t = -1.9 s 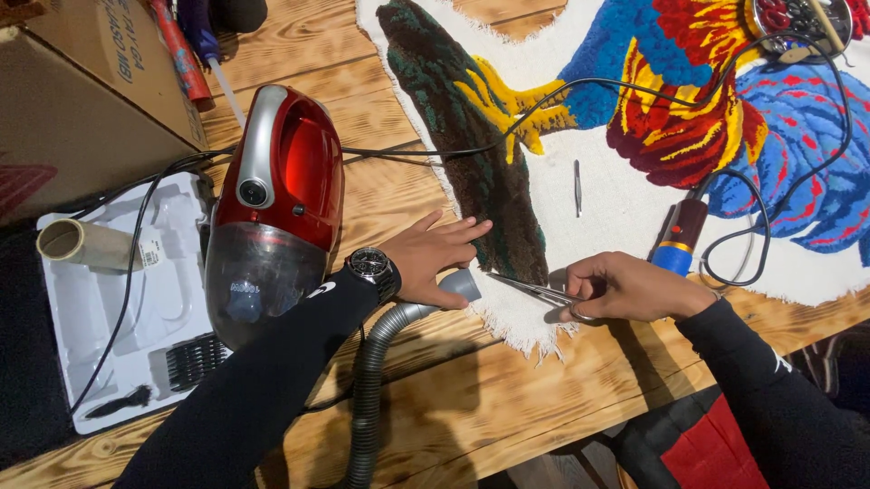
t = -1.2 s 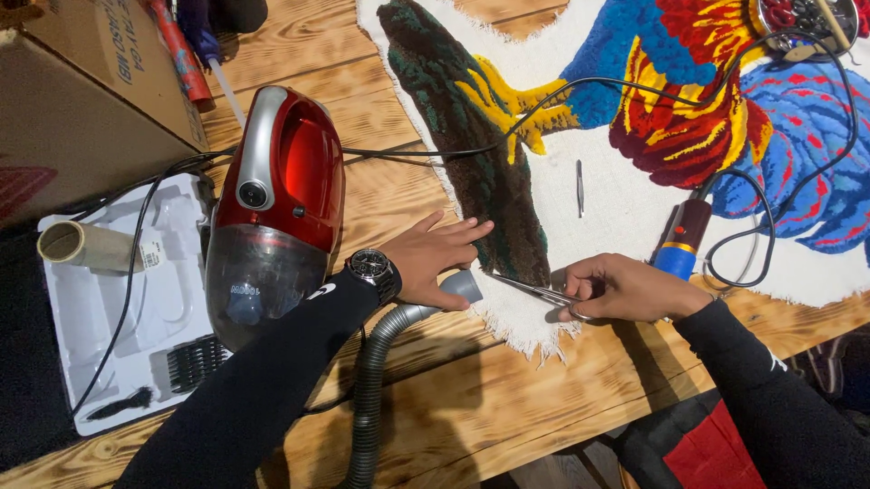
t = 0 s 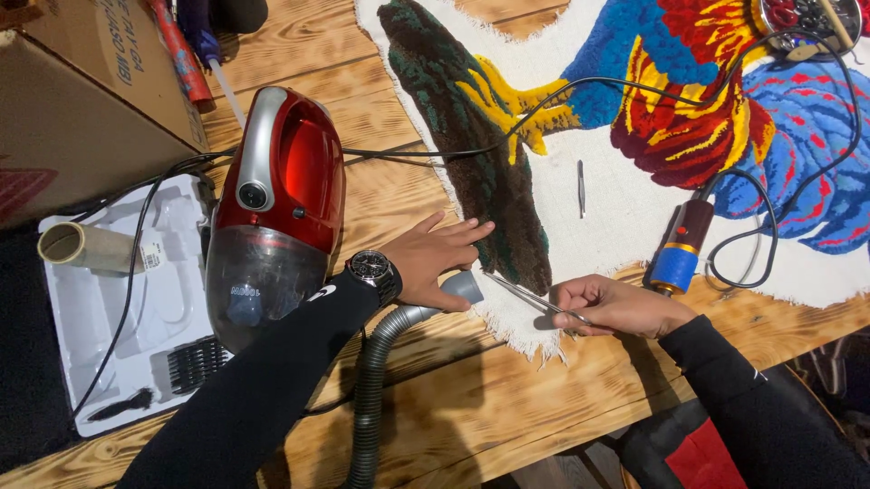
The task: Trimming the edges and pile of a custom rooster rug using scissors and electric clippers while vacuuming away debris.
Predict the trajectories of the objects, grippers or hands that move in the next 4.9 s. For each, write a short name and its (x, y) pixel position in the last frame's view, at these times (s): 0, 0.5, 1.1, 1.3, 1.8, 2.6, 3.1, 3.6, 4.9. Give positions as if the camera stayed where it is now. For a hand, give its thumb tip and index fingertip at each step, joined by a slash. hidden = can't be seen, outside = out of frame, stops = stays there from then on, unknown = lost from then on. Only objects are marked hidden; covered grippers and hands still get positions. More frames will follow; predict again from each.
silver scissors: (536, 300) (535, 300) (535, 301) (535, 299) (534, 303) (532, 305) (531, 310) (529, 311) (514, 316)
right hand: (554, 319)/(573, 327) (554, 322)/(567, 329) (555, 323)/(572, 330) (553, 317)/(568, 327) (552, 328)/(564, 332) (546, 330)/(563, 332) (543, 338)/(566, 338) (542, 339)/(571, 339) (516, 347)/(550, 348)

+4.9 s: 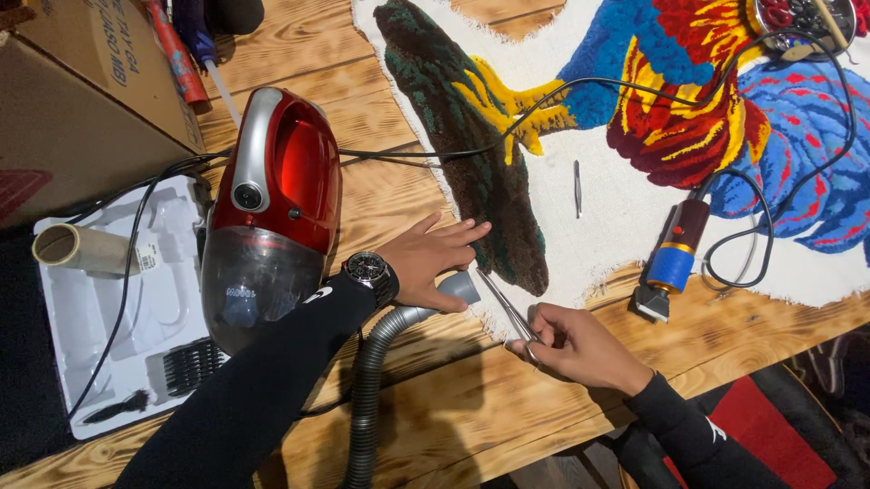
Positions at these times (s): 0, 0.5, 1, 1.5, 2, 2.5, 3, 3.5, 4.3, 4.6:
right hand: (515, 346)/(548, 346) (506, 350)/(544, 352) (509, 348)/(541, 352) (517, 336)/(535, 347) (520, 336)/(538, 349) (518, 341)/(538, 350) (511, 344)/(542, 347) (509, 344)/(539, 346) (497, 348)/(530, 351) (499, 344)/(527, 350)

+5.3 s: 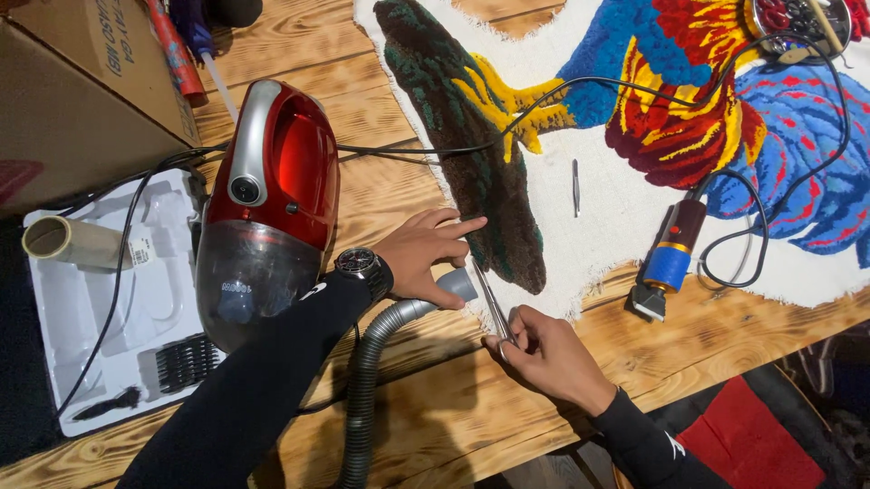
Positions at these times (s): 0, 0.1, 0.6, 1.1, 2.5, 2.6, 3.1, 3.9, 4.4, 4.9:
silver scissors: (493, 308) (494, 306) (492, 304) (491, 305) (492, 177) (489, 179) (489, 179) (495, 179) (521, 181) (625, 175)
gray ribbed vacuum hose: (367, 355) (367, 354) (369, 353) (368, 355) (391, 408) (383, 423) (348, 459) outside outside outside
left hand: (459, 306)/(444, 272) (459, 306)/(442, 274) (459, 306)/(443, 274) (460, 306)/(444, 273) (457, 273)/(448, 237) (456, 297)/(453, 258) (361, 289)/(331, 246) (446, 315)/(436, 273) (430, 285)/(392, 240) (476, 290)/(447, 254)
right hand: (490, 342)/(523, 348) (488, 338)/(522, 344) (489, 337)/(519, 343) (491, 338)/(521, 343) (479, 209)/(479, 202) (478, 209)/(477, 200) (480, 211)/(475, 198) (478, 205)/(476, 201) (502, 203)/(503, 209) (607, 195)/(619, 172)

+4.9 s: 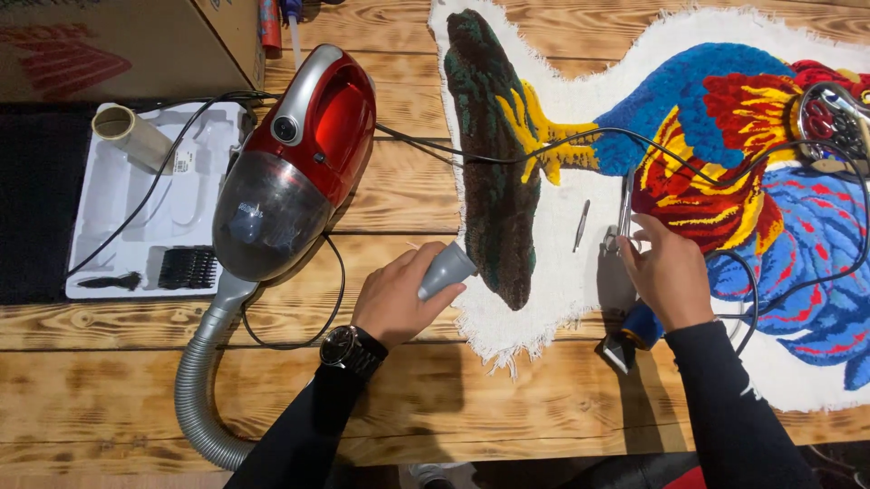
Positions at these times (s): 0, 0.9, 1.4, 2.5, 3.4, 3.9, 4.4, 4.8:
maroon and blue electric clippers: (642, 323) (682, 287) (588, 231) (585, 277) (529, 314) (528, 314) (529, 305) (535, 306)
gray ribbed vacuum hose: (201, 424) (363, 384) (372, 390) (376, 386) (386, 364) stops
left hand: (462, 285)/(447, 247) (449, 312)/(449, 270) (455, 321)/(499, 236) (459, 323)/(503, 237) (456, 323)/(500, 234) (454, 318)/(499, 237) stops
right hand: (616, 241)/(634, 223) (702, 279)/(661, 277) (624, 215)/(588, 222) (564, 272)/(588, 257) (501, 305)/(539, 300) (502, 304)/(542, 301) (509, 295)/(546, 291) (516, 296)/(553, 292)

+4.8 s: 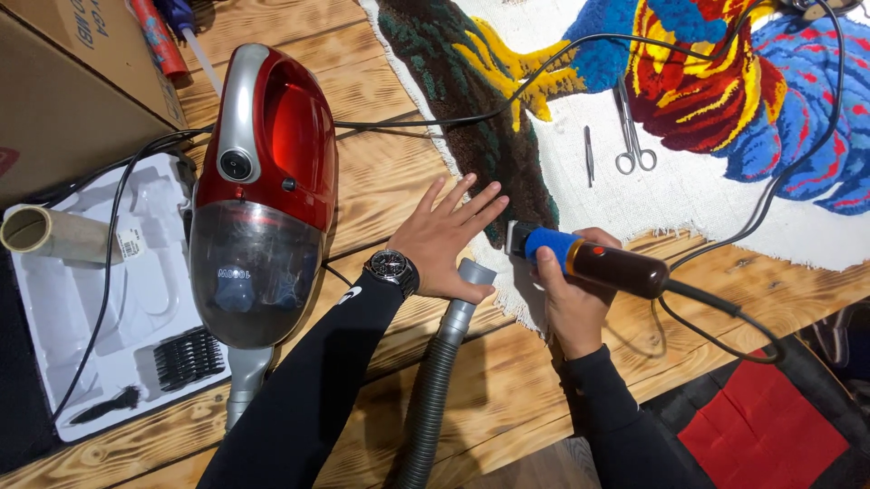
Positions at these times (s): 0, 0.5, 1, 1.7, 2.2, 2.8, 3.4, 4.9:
maroon and blue electric clippers: (579, 258) (570, 254) (563, 258) (576, 247) (576, 265) (575, 261) (576, 263) (557, 293)
right hand: (543, 252)/(577, 235) (529, 251)/(565, 232) (520, 254)/(559, 238) (538, 246)/(569, 225) (535, 263)/(574, 242) (536, 262)/(570, 237) (536, 263)/(573, 240) (523, 290)/(566, 269)

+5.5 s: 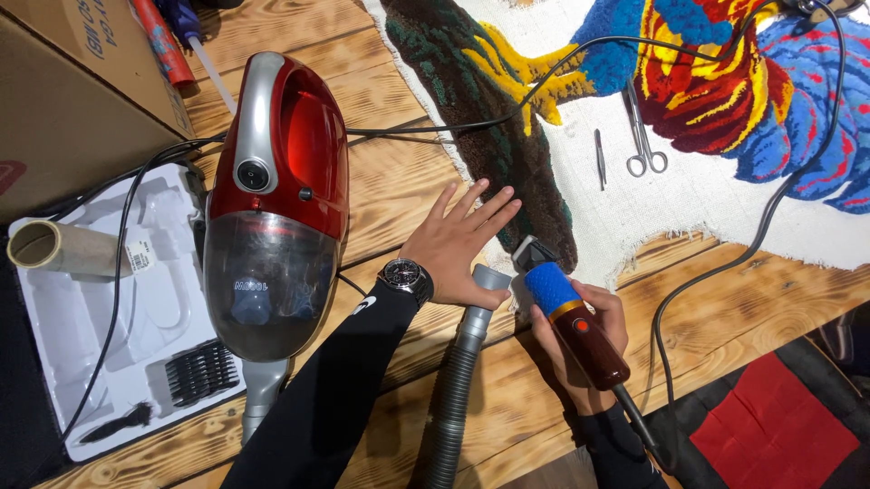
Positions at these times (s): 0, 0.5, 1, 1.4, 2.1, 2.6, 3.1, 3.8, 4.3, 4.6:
maroon and blue electric clippers: (568, 311) (559, 308) (558, 304) (561, 304) (562, 307) (561, 301) (556, 312) (547, 319) (543, 311) (541, 305)
right hand: (535, 312)/(575, 287) (527, 307)/(567, 284) (525, 305)/(565, 285) (526, 302)/(569, 285) (527, 306)/(570, 289) (528, 298)/(570, 285) (524, 308)/(568, 294) (518, 314)/(563, 302) (513, 308)/(557, 294) (508, 300)/(554, 290)

